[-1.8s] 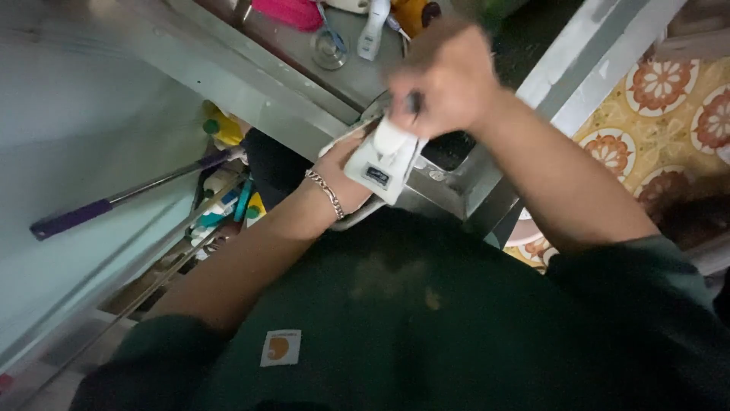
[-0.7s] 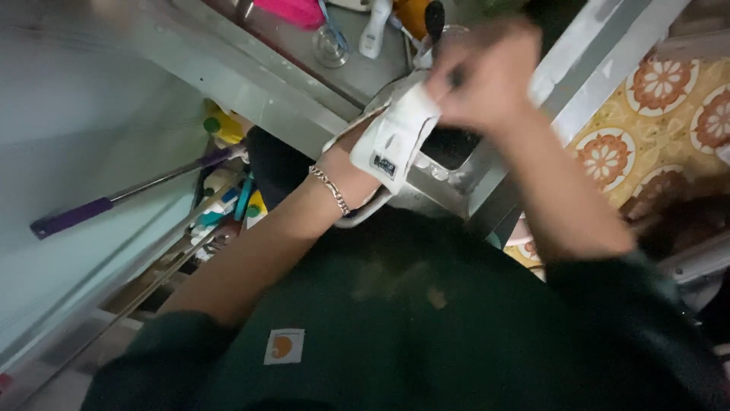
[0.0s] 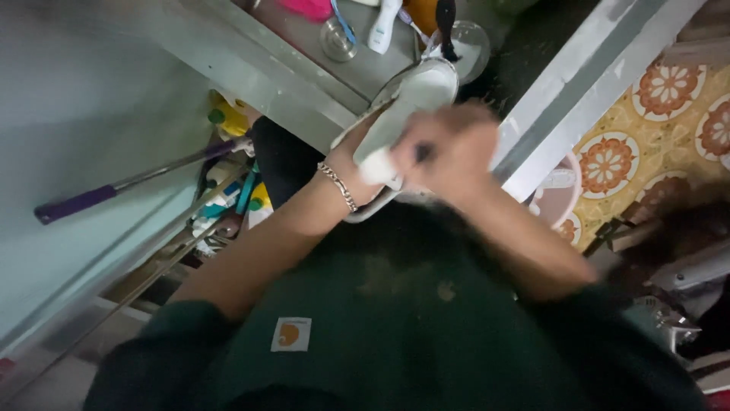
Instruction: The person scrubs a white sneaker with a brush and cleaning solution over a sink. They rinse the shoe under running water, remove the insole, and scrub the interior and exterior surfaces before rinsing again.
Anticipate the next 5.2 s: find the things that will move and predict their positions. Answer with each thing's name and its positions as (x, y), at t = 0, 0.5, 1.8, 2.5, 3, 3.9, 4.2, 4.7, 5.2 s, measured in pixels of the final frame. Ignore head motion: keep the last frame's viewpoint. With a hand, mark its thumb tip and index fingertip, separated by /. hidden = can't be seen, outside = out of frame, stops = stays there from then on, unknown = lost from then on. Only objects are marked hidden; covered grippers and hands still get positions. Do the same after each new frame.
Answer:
white sneaker with dark stripes: (399, 120) (398, 121) (352, 104) (382, 94) (393, 92) (388, 105) (390, 110) (384, 118) (397, 142)
white scrub brush: (390, 162) (401, 158) (449, 76) (393, 154) (385, 166) (405, 134) (412, 107) (471, 94) (511, 112)
left hand: (415, 159)/(427, 144) (414, 169)/(426, 148) (349, 134)/(343, 124) (340, 94)/(382, 82) (355, 100)/(388, 87) (351, 101)/(394, 87) (311, 88)/(392, 70) (449, 151)/(438, 119) (449, 187)/(442, 143)
right hand: (433, 104)/(434, 126) (436, 117)/(439, 140) (455, 96)/(460, 75) (400, 151)/(412, 142) (404, 145)/(414, 136) (412, 125)/(425, 118) (425, 101)/(437, 88) (468, 106)/(484, 99) (481, 132)/(492, 130)

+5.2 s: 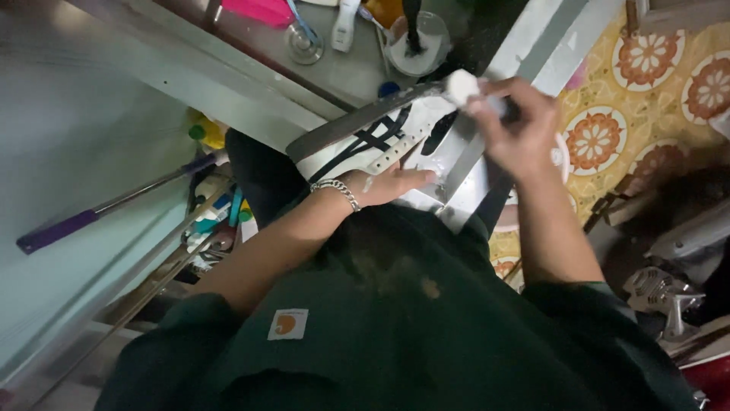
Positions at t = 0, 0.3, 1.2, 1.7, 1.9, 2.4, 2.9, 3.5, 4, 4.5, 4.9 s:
white sneaker with dark stripes: (371, 137) (370, 138) (369, 136) (367, 135) (356, 137) (365, 140) (368, 133) (344, 117) (322, 124) (351, 142) (354, 148)
white scrub brush: (473, 94) (465, 96) (455, 108) (456, 99) (385, 168) (420, 120) (429, 97) (441, 16) (409, 47) (393, 114) (382, 137)
left hand: (425, 176)/(417, 133) (433, 182)/(417, 147) (431, 186)/(418, 144) (432, 186)/(415, 157) (425, 187)/(431, 171) (428, 187)/(425, 151) (438, 183)/(436, 146) (371, 136)/(373, 130) (337, 152)/(325, 89) (387, 164)/(385, 126) (382, 172)/(389, 122)
right hand: (447, 116)/(458, 114) (446, 114)/(449, 112) (438, 124)/(441, 125) (446, 112)/(446, 117) (414, 123)/(420, 133) (407, 102)/(427, 123) (422, 85)/(433, 102) (450, 19)/outside (425, 57)/(415, 36) (388, 125)/(404, 115) (394, 123)/(411, 122)

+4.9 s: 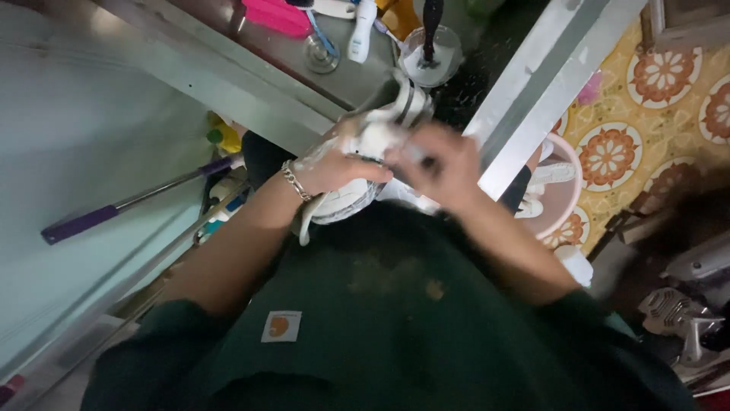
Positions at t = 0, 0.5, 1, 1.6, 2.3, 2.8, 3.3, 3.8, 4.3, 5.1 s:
white sneaker with dark stripes: (363, 154) (360, 155) (364, 157) (366, 149) (357, 154) (360, 153) (365, 149) (364, 145) (420, 117) (418, 154)
white scrub brush: (390, 144) (399, 124) (427, 95) (435, 77) (389, 125) (399, 94) (418, 69) (420, 70) (471, 67) (488, 106)
left hand: (390, 178)/(398, 130) (405, 170)/(403, 140) (396, 169)/(398, 149) (383, 169)/(378, 141) (385, 164)/(391, 134) (375, 169)/(379, 159) (374, 172)/(382, 162) (390, 163)/(395, 128) (429, 164)/(427, 119) (447, 168)/(440, 150)
right hand: (402, 131)/(419, 130) (397, 131)/(416, 125) (410, 119)/(412, 107) (416, 96)/(415, 88) (404, 99)/(407, 88) (396, 91)/(400, 90) (404, 83)/(403, 81) (421, 72)/(422, 73) (489, 76)/(493, 78) (503, 78)/(504, 119)

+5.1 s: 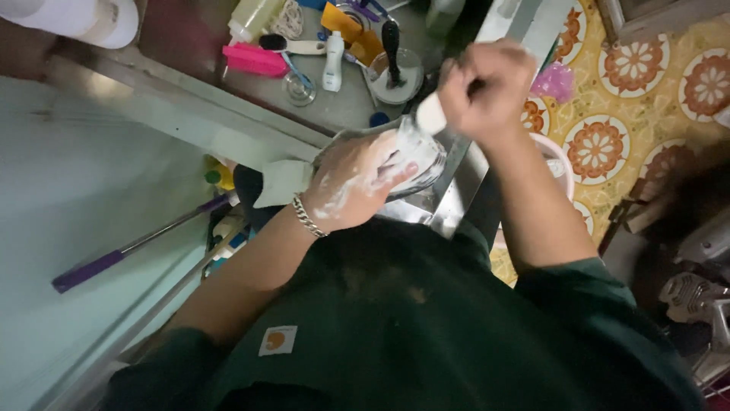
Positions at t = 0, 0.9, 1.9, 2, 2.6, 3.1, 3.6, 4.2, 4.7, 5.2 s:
white sneaker with dark stripes: (388, 162) (375, 159) (373, 145) (367, 138) (378, 136) (374, 136) (372, 128) (360, 122) (350, 117) (369, 117)
white scrub brush: (439, 110) (412, 156) (432, 134) (415, 162) (460, 108) (409, 144) (425, 122) (394, 157) (402, 142) (409, 131)
left hand: (415, 171)/(407, 156) (420, 174)/(408, 173) (414, 155)/(406, 142) (411, 151)/(403, 136) (399, 155)/(391, 146) (387, 184)/(377, 151) (411, 178)/(399, 161) (399, 158)/(382, 141) (403, 156)/(393, 141) (395, 155)/(385, 128)
right hand: (447, 84)/(456, 119) (435, 96)/(452, 134) (455, 87)/(465, 121) (455, 85)/(463, 120) (487, 71)/(491, 109) (424, 112)/(441, 143) (429, 105)/(435, 134) (431, 100)/(437, 139) (446, 95)/(444, 131) (446, 103)/(447, 133)

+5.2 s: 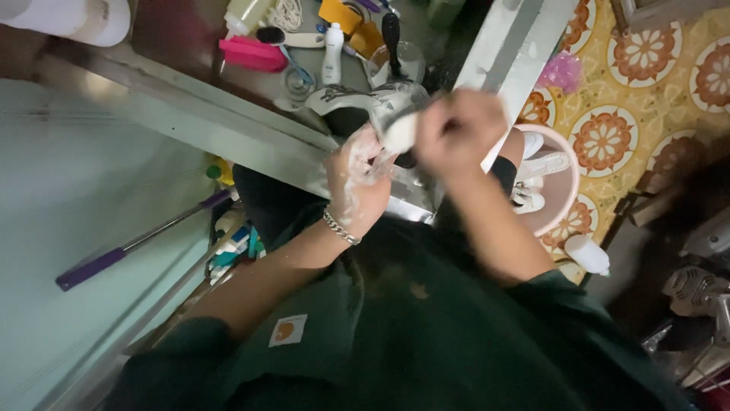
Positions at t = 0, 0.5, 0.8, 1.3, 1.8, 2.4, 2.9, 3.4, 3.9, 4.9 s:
white sneaker with dark stripes: (367, 116) (370, 124) (374, 132) (389, 137) (394, 139) (374, 123) (362, 119) (363, 120) (365, 122) (347, 76)
white scrub brush: (408, 131) (423, 128) (408, 160) (426, 137) (440, 126) (404, 167) (420, 132) (427, 124) (432, 124) (426, 122)
left hand: (394, 155)/(384, 128) (395, 167)/(392, 139) (400, 176)/(398, 168) (411, 178)/(405, 159) (411, 183)/(409, 158) (412, 170)/(409, 151) (408, 155)/(395, 137) (402, 156)/(387, 136) (398, 164)/(393, 140) (377, 175)/(383, 167)
right hand: (445, 102)/(447, 133) (440, 99)/(447, 129) (423, 107)/(428, 135) (422, 107)/(439, 137) (434, 104)/(446, 137) (440, 105)/(446, 141) (447, 94)/(456, 131) (448, 97)/(452, 129) (449, 97)/(454, 133) (391, 150)/(389, 99)

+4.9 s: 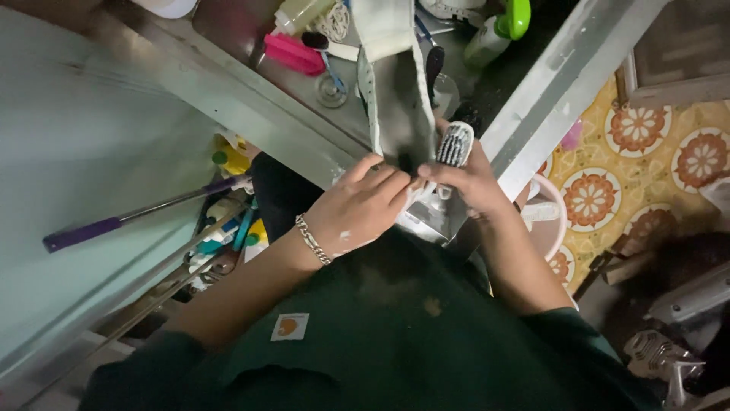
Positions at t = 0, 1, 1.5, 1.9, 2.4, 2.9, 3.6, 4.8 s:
white sneaker with dark stripes: (396, 97) (290, 67) (284, 57) (283, 65) (260, 49) (274, 46) (290, 41) (300, 59)
white scrub brush: (453, 153) (379, 138) (379, 138) (379, 138) (379, 138) (379, 138) hidden hidden
green and white spray bottle: (495, 37) (500, 34) outside (416, 14) (467, 13) (454, 157) (369, 150) (470, 41)
left hand: (408, 195)/(414, 188) (246, 79)/(292, 57) (246, 70)/(289, 46) (256, 89)/(284, 74) (245, 68)/(277, 42) (243, 59)/(285, 43) (259, 69)/(290, 42) (257, 55)/(300, 43)
right hand: (421, 173)/(424, 125) (480, 42)/(533, 30) (460, 33)/(484, 1) (411, 49)/(419, 14) outside (504, 99)/(485, 102) (330, 133)/(354, 120) (423, 90)/(418, 69)

